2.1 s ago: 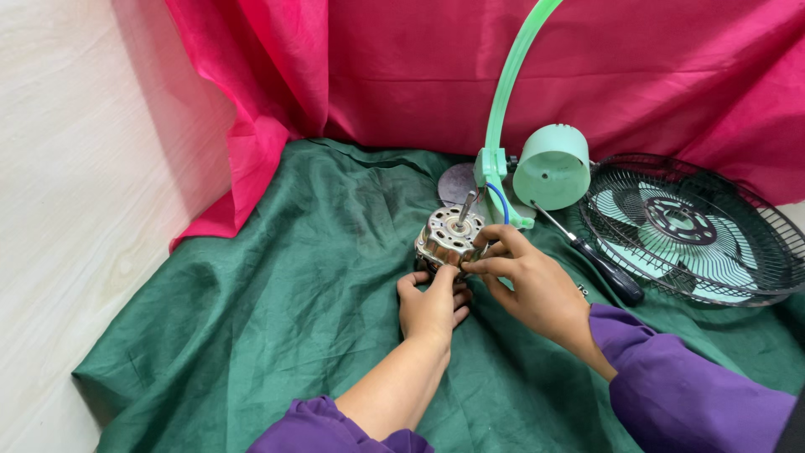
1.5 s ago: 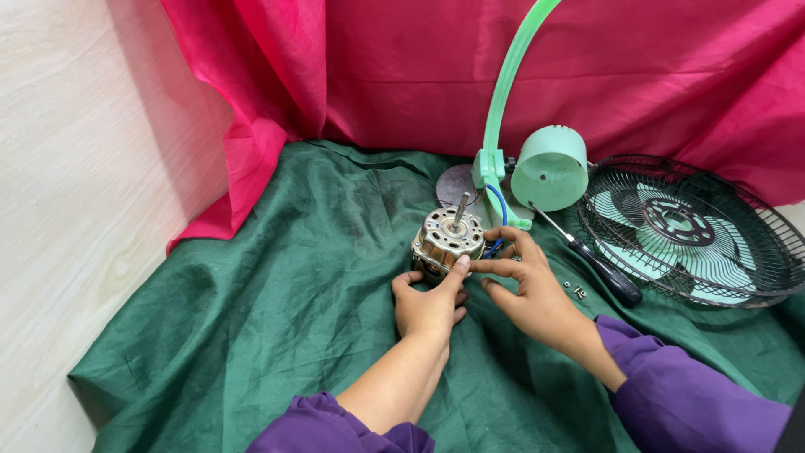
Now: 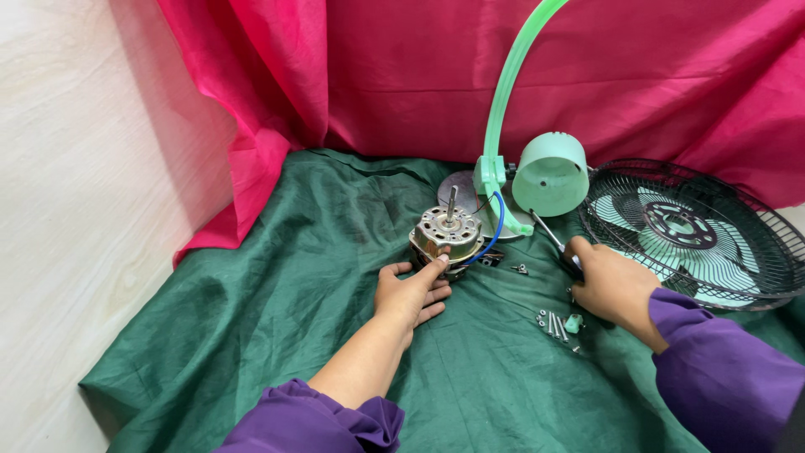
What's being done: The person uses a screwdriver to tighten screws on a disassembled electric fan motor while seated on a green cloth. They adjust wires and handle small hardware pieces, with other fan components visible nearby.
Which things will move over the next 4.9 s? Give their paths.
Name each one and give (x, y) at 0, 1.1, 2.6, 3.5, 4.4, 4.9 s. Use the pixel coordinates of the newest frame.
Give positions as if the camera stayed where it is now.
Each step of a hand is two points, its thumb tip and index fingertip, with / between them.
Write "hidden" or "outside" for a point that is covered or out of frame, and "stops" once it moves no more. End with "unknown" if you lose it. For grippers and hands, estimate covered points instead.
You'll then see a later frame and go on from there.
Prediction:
black-handled screwdriver: (569, 258) (511, 197) (480, 193) (473, 196) (461, 198) (460, 199)
left hand: (445, 261)/(410, 265) (442, 260)/(411, 260) (441, 267)/(419, 266) (441, 267)/(419, 267) (441, 267)/(426, 270) (443, 268)/(427, 270)
right hand: (577, 287)/(569, 255) (530, 154)/(562, 102) (501, 154)/(499, 116) (466, 170)/(477, 127) (459, 177)/(470, 117) (454, 156)/(464, 121)

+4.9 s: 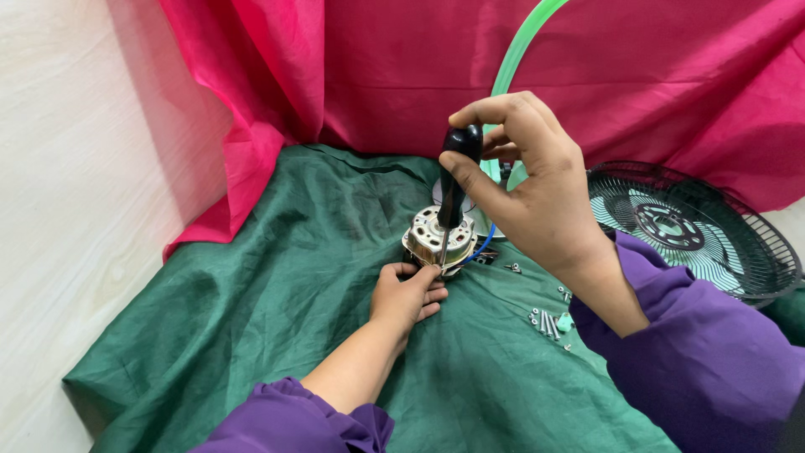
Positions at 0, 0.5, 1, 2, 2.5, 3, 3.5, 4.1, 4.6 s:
right hand: (448, 153)/(457, 117) (446, 154)/(455, 125) (458, 149)/(453, 121) (447, 152)/(458, 118) (468, 153)/(475, 98) (462, 147)/(469, 116) (466, 148)/(470, 117) (457, 150)/(474, 128) (458, 144)/(461, 119)

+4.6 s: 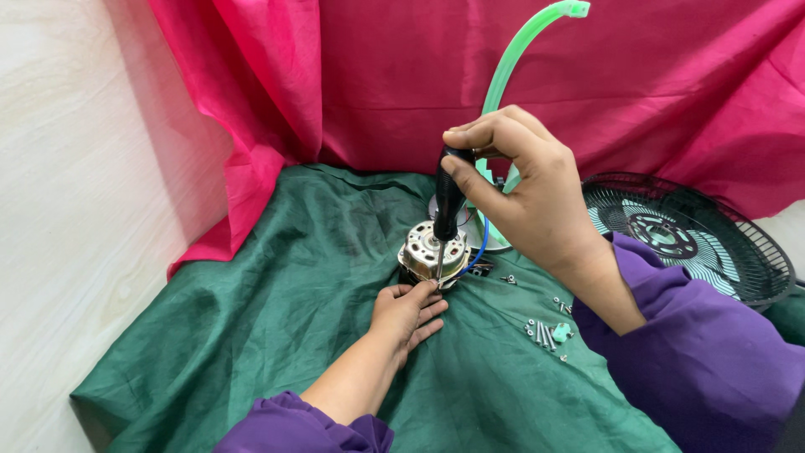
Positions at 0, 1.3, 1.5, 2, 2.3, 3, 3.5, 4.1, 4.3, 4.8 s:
right hand: (447, 160)/(449, 137) (461, 151)/(463, 129) (453, 157)/(462, 134) (453, 159)/(467, 136) (466, 155)/(458, 133) (438, 160)/(431, 132) (450, 155)/(438, 128) (446, 155)/(452, 125) (454, 144)/(441, 129) (437, 170)/(452, 141)

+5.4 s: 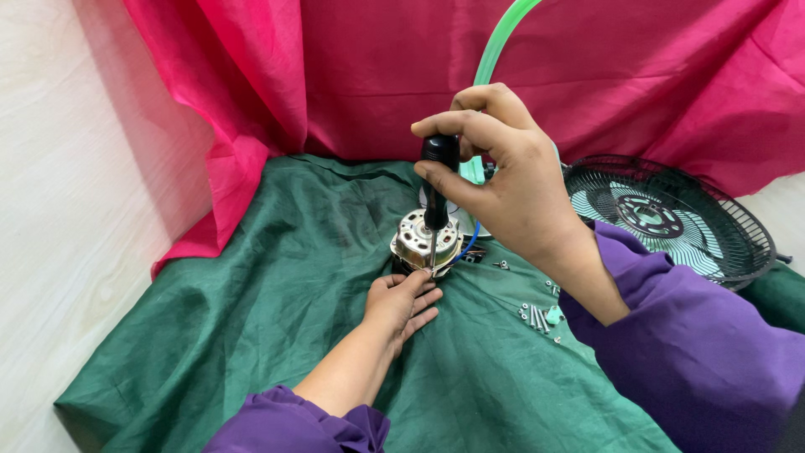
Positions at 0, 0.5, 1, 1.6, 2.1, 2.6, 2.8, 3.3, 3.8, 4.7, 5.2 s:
left hand: (426, 270)/(415, 277) (426, 271)/(413, 277) (425, 271)/(415, 278) (426, 272)/(414, 275) (401, 254)/(405, 271) (391, 245)/(408, 260) (398, 244)/(415, 257) (414, 248)/(426, 260) (435, 260)/(437, 275) (453, 262)/(427, 271) (453, 261)/(418, 266)
right hand: (422, 173)/(422, 129) (435, 165)/(433, 118) (434, 157)/(429, 123) (438, 162)/(431, 135) (432, 165)/(425, 134) (427, 167)/(422, 137) (428, 167)/(423, 138) (428, 165)/(423, 136) (432, 160)/(430, 131) stops

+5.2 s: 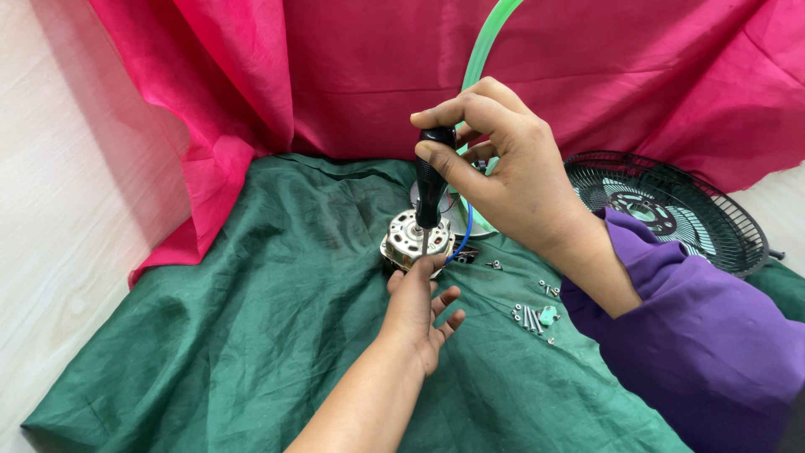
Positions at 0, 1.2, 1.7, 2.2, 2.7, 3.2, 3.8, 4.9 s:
left hand: (443, 260)/(408, 266) (446, 258)/(402, 263) (448, 258)/(415, 262) (438, 251)/(419, 260) (432, 251)/(434, 263) (432, 250)/(427, 261) (427, 261)/(421, 272) (434, 278)/(401, 274)
right hand: (423, 153)/(418, 124) (424, 150)/(421, 120) (424, 151)/(422, 121) (422, 155)/(422, 126) (414, 158)/(414, 133) (415, 160)/(415, 134) (408, 164)/(408, 138) (435, 142)/(441, 111)

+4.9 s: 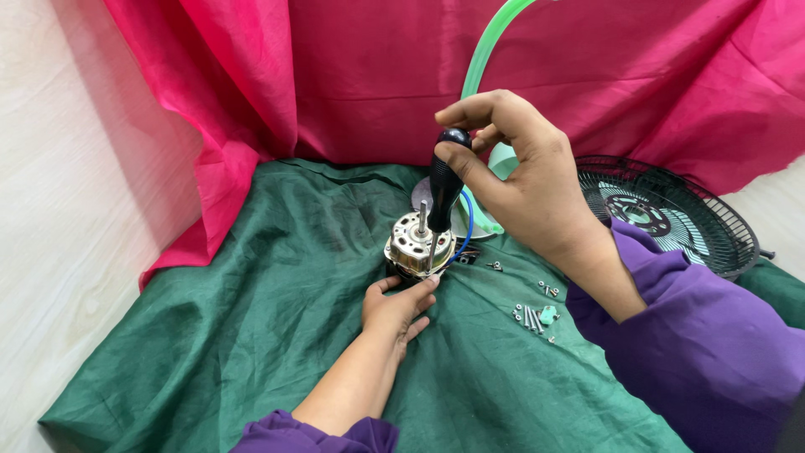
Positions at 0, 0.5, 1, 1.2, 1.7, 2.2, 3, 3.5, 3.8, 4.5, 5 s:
black-handled screwdriver: (443, 201) (436, 202) (429, 202) (421, 205) (420, 209) (427, 209) (420, 211) (423, 218) (433, 205) (442, 201) (442, 198)
left hand: (436, 282)/(404, 279) (432, 279)/(411, 280) (428, 281)/(408, 281) (427, 282)/(407, 281) (425, 283)/(406, 281) (424, 281)/(409, 280) (421, 282)/(416, 279) (424, 281)/(421, 282) (425, 282)/(415, 282) stops
right hand: (440, 150)/(445, 121) (448, 153)/(436, 128) (443, 150)/(421, 125) (423, 164)/(418, 128) (431, 164)/(423, 143) (446, 158)/(424, 140) (427, 159)/(411, 138) (403, 175)/(406, 143) (447, 149)/(437, 131) (450, 151)/(453, 124) (455, 157)/(445, 121)

